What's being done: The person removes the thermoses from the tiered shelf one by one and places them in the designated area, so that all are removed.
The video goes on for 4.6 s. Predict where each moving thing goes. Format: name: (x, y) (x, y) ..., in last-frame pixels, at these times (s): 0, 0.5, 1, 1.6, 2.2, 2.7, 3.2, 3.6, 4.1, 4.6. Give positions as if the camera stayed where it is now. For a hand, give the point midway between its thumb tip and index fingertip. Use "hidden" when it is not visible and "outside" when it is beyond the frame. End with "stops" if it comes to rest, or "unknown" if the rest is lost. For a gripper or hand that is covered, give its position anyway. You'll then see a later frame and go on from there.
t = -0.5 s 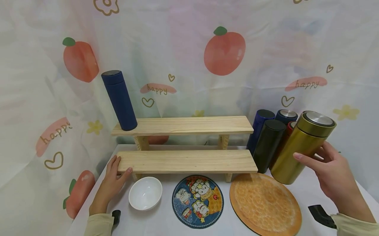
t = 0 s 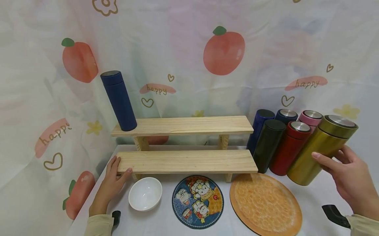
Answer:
gold thermos: (317, 150) (328, 151) (325, 151) (316, 149) (311, 146) (312, 146) (302, 148) stops

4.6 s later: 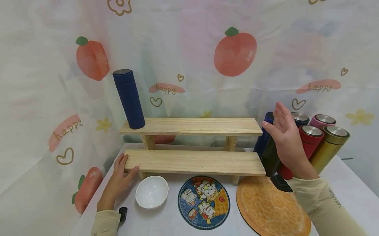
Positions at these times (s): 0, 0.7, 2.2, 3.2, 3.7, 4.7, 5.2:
right hand: (277, 113) (238, 114) (182, 112) (154, 103) (144, 108) (140, 105) (139, 109)

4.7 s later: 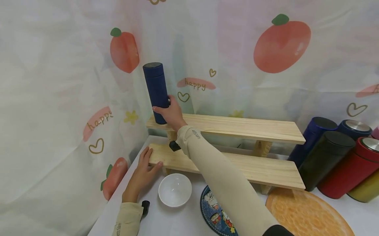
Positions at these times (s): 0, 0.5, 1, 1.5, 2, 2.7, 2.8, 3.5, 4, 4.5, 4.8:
matte navy blue thermos with dark lid: (157, 93) (157, 96) (157, 101) (165, 112) (182, 127) (213, 141) (216, 143) (244, 159) (268, 171) (306, 179) (332, 184)
right hand: (167, 101) (167, 104) (168, 110) (175, 121) (190, 135) (218, 150) (221, 152) (248, 167) (272, 177) (306, 184) (333, 189)

